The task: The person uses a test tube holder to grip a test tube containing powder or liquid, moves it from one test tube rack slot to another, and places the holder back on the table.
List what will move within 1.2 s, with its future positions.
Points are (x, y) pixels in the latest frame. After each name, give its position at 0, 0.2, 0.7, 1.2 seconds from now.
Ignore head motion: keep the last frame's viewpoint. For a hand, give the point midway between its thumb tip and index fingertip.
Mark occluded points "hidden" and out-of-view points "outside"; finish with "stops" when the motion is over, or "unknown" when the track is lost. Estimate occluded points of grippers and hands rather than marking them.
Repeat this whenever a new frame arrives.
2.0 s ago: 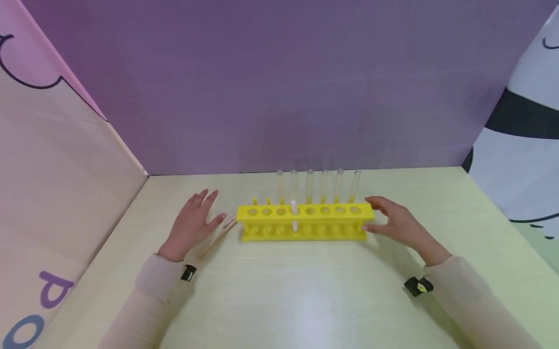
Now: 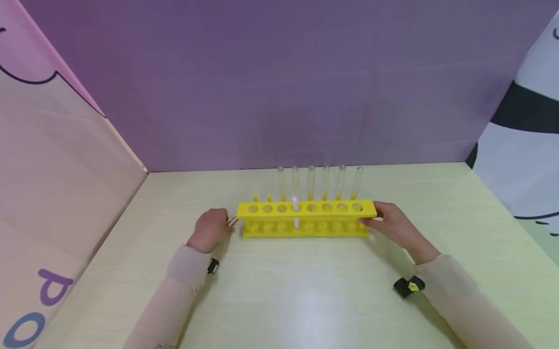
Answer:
wooden test tube holder: (229, 224) (228, 222) (222, 215) (216, 203)
left hand: (231, 228) (229, 226) (224, 217) (220, 203)

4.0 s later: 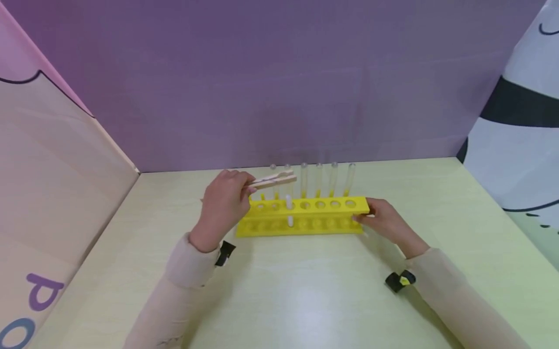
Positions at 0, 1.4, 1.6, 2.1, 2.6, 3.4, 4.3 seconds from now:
wooden test tube holder: (252, 186) (258, 190) (259, 191) (259, 195) (259, 199) (261, 205) (261, 206)
left hand: (256, 187) (261, 193) (262, 194) (262, 196) (263, 201) (264, 206) (265, 207)

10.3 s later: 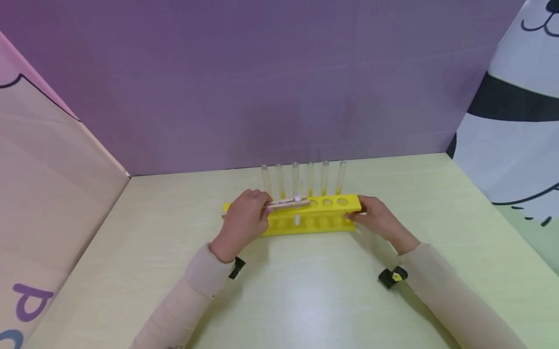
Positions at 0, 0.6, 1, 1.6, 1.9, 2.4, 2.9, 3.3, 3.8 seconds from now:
wooden test tube holder: (269, 207) (269, 206) (269, 207) (269, 205) (269, 202) (267, 196) (265, 191) (262, 192) (252, 193)
left hand: (272, 208) (272, 208) (271, 208) (272, 206) (272, 204) (270, 199) (267, 194) (263, 193) (255, 193)

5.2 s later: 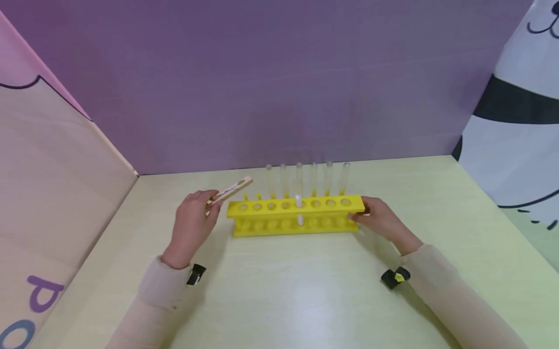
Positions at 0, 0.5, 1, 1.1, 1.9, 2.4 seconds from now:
wooden test tube holder: (216, 199) (208, 201) (206, 207) (206, 209) (212, 222) (215, 227)
left hand: (221, 198) (213, 199) (210, 207) (211, 208) (216, 222) (217, 231)

